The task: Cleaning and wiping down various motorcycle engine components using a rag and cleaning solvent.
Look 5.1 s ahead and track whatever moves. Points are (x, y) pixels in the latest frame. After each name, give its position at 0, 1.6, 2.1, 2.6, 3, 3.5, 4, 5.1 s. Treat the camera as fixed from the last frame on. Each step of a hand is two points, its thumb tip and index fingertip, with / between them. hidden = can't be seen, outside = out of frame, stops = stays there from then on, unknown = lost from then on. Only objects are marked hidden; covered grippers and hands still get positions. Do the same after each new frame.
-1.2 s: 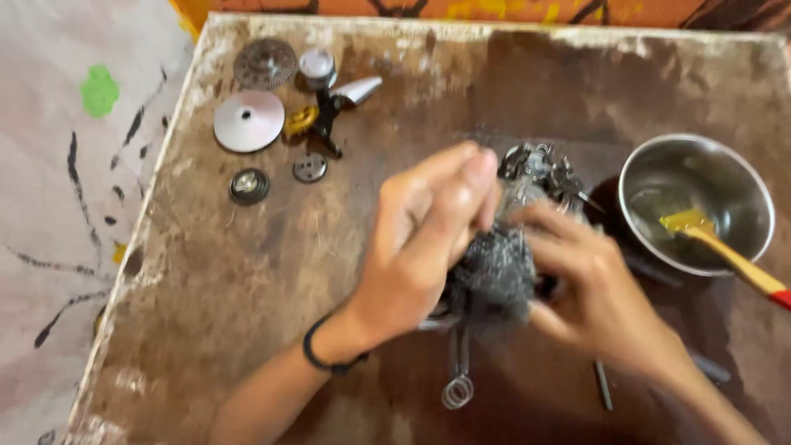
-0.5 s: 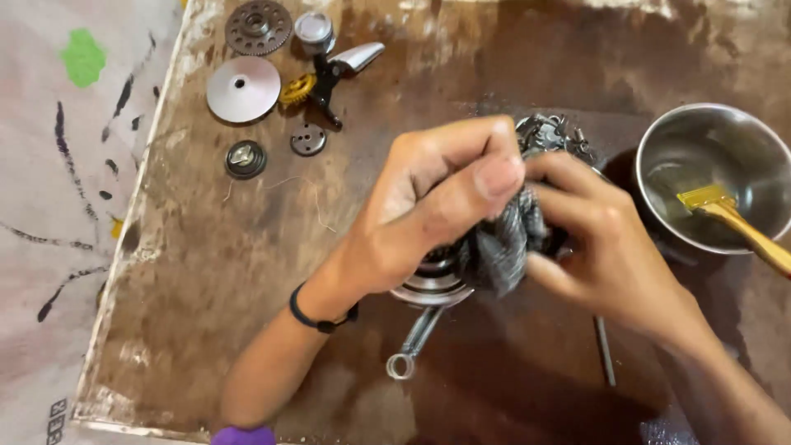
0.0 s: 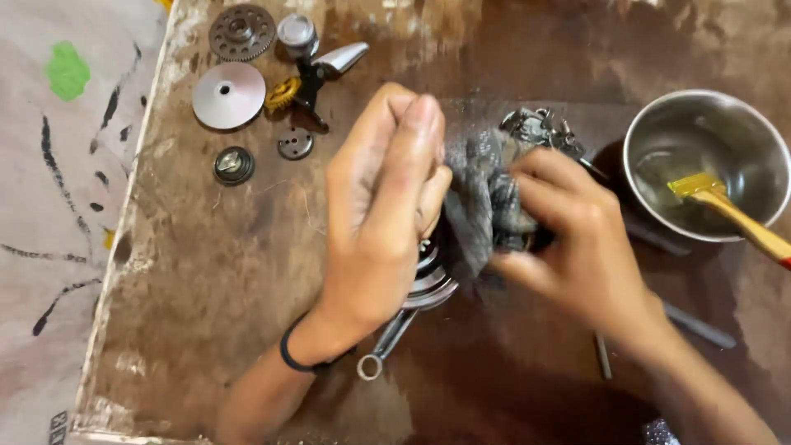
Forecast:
steel crankshaft with connecting rod: (424, 272) (438, 279) (377, 297) (404, 305) (397, 299) (405, 296) (456, 326) (437, 285)
dark grey patterned rag: (484, 204) hidden (470, 405) (522, 422) (524, 396) (517, 407) (649, 327) (449, 364)
left hand: (423, 128)/(432, 173) (407, 190)/(431, 227) (501, 200)/(508, 220) (569, 283)/(568, 277) (536, 229)/(532, 240) (571, 242)/(570, 246) (488, 169)/(484, 213) (445, 203)/(449, 208)

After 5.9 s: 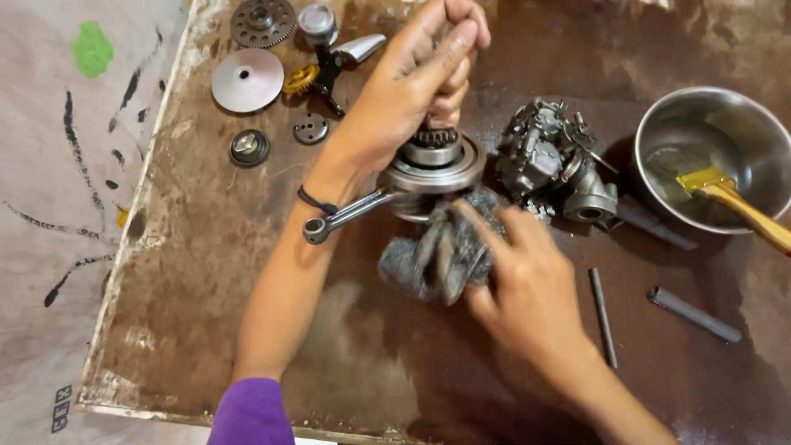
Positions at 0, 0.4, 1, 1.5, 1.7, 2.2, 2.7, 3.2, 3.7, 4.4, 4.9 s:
steel crankshaft with connecting rod: (430, 173) (419, 171) (405, 178) (434, 224) (461, 245) (465, 252) (479, 265) (470, 253) (462, 242) (461, 244) (467, 255)
dark grey patterned rag: (445, 251) (405, 254) (459, 270) (500, 279) (533, 287) (562, 266) (436, 278) (437, 260) (535, 379) (489, 289) (495, 302)
left hand: (471, 35)/(476, 53) (449, 27)/(454, 48) (419, 13)/(430, 39) (344, 122)/(361, 125) (364, 169)/(381, 172) (410, 244)/(407, 222) (444, 294)/(450, 245) (434, 280)/(432, 239) (473, 293)/(427, 212) (446, 291)/(427, 203) (446, 312)/(440, 234)
right hand: (476, 284)/(462, 202) (430, 287)/(429, 207) (446, 286)/(464, 255) (520, 300)/(520, 245) (559, 318)/(543, 254) (601, 291)/(582, 236) (454, 333)/(447, 270) (446, 294)/(452, 245) (512, 368)/(546, 322) (464, 338)/(479, 266) (459, 341)/(475, 266)

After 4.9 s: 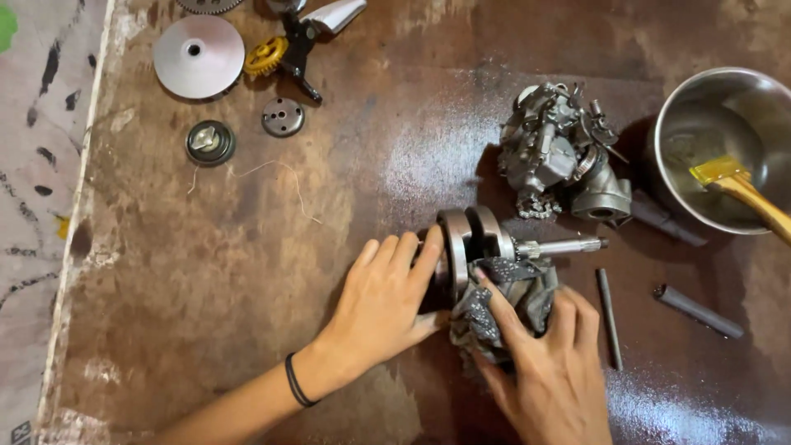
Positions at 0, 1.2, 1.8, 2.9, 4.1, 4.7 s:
steel crankshaft with connecting rod: (467, 247) (469, 261) (439, 281) (471, 287) (481, 280) (477, 301)
dark grey patterned rag: (504, 309) (446, 363) (470, 260) (595, 281) (524, 339) (543, 283)
left hand: (445, 311)/(435, 226) (418, 294)/(434, 243) (444, 330)/(428, 248) (463, 357)/(449, 230) (458, 312)/(458, 230) (483, 366)/(485, 232)
right hand: (463, 349)/(481, 271) (449, 385)/(457, 307) (458, 306)/(448, 253) (594, 314)/(582, 272) (514, 406)/(502, 337) (578, 346)/(542, 276)

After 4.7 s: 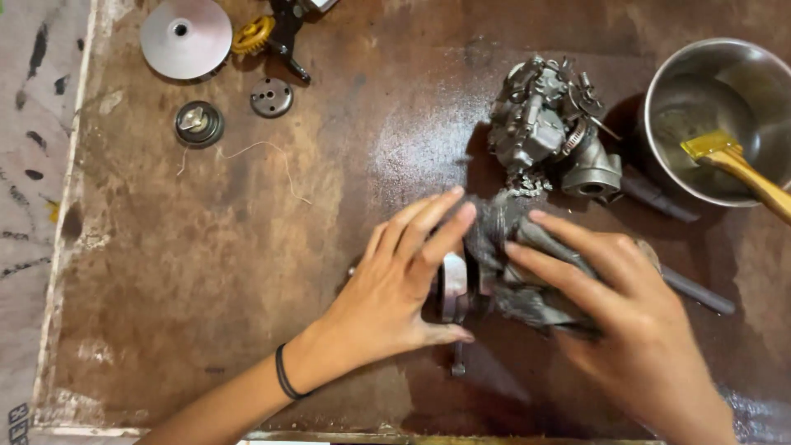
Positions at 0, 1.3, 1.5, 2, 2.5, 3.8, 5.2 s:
steel crankshaft with connecting rod: (460, 282) (459, 255) (459, 255) (459, 255) (459, 255) (461, 262) (455, 287)
dark grey patterned rag: (525, 262) (483, 288) (470, 307) (479, 320) (492, 324) (471, 325) (499, 293)
left hand: (467, 347)/(464, 211) (445, 197)/(448, 198) (448, 196)/(451, 199) (445, 186)/(441, 192) (444, 167)/(436, 165) (402, 298)/(411, 232) (441, 337)/(434, 261)
right hand: (561, 325)/(523, 254) (480, 352)/(519, 295) (473, 381)/(470, 317) (462, 385)/(486, 357) (474, 402)/(488, 406) (471, 359)/(474, 298) (498, 278)/(465, 253)

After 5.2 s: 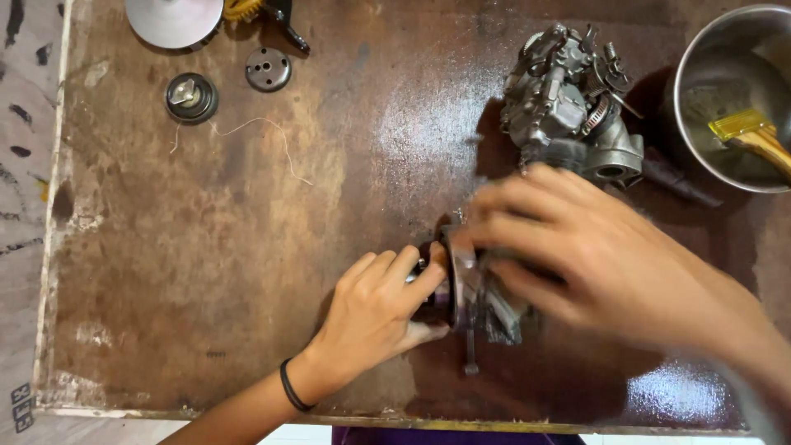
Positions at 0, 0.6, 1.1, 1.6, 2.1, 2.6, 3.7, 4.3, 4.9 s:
steel crankshaft with connecting rod: (460, 282) (450, 279) (473, 292) (459, 277) (457, 266) (450, 264) (456, 262) (457, 182) (461, 169)
dark grey patterned rag: (507, 290) (489, 286) (473, 250) (504, 284) (500, 272) (516, 273) (529, 219) (546, 196) (544, 217)
left hand: (443, 332)/(439, 254) (478, 327)/(446, 212) (474, 335)/(449, 236) (481, 330)/(433, 213) (453, 313)/(432, 207) (460, 329)/(438, 215) (482, 287)/(445, 160) (462, 234)/(439, 155) (453, 227)/(434, 154)
right hand: (506, 274)/(472, 247) (468, 238)/(474, 217) (488, 236)/(473, 216) (502, 328)/(486, 282) (469, 312)/(475, 280) (467, 311)/(465, 235) (463, 277)/(451, 198) (479, 232)/(462, 152) (472, 236)/(458, 170)

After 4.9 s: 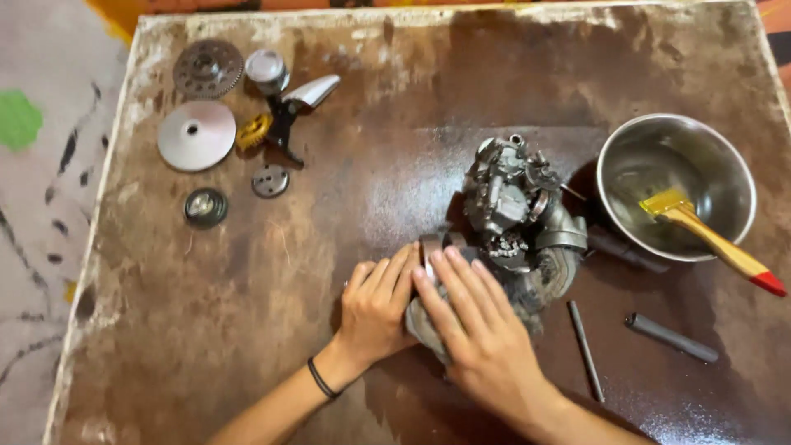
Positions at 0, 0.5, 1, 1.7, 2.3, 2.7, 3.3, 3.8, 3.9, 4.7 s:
steel crankshaft with connecting rod: (438, 260) (434, 273) (434, 311) (435, 296) (450, 262) (432, 296) (436, 288) (433, 287) (431, 289) (446, 279)
dark grey patterned rag: (501, 297) (503, 295) (476, 284) (474, 268) (489, 301) (466, 289) (462, 267) (470, 286) (472, 276) (495, 350)
left hand: (438, 309)/(415, 248) (446, 326)/(419, 260) (454, 335)/(420, 259) (455, 322)/(411, 252) (430, 297)/(414, 239) (451, 318)/(411, 253) (470, 331)/(414, 252) (460, 323)/(417, 246) (463, 323)/(415, 260) (426, 331)/(420, 214)
right hand: (446, 316)/(426, 263) (443, 323)/(420, 269) (445, 313)/(411, 260) (447, 292)/(414, 246) (444, 318)/(404, 297) (444, 324)/(406, 273) (468, 268)/(448, 213) (442, 294)/(432, 237) (424, 258)/(417, 215) (470, 379)/(458, 325)

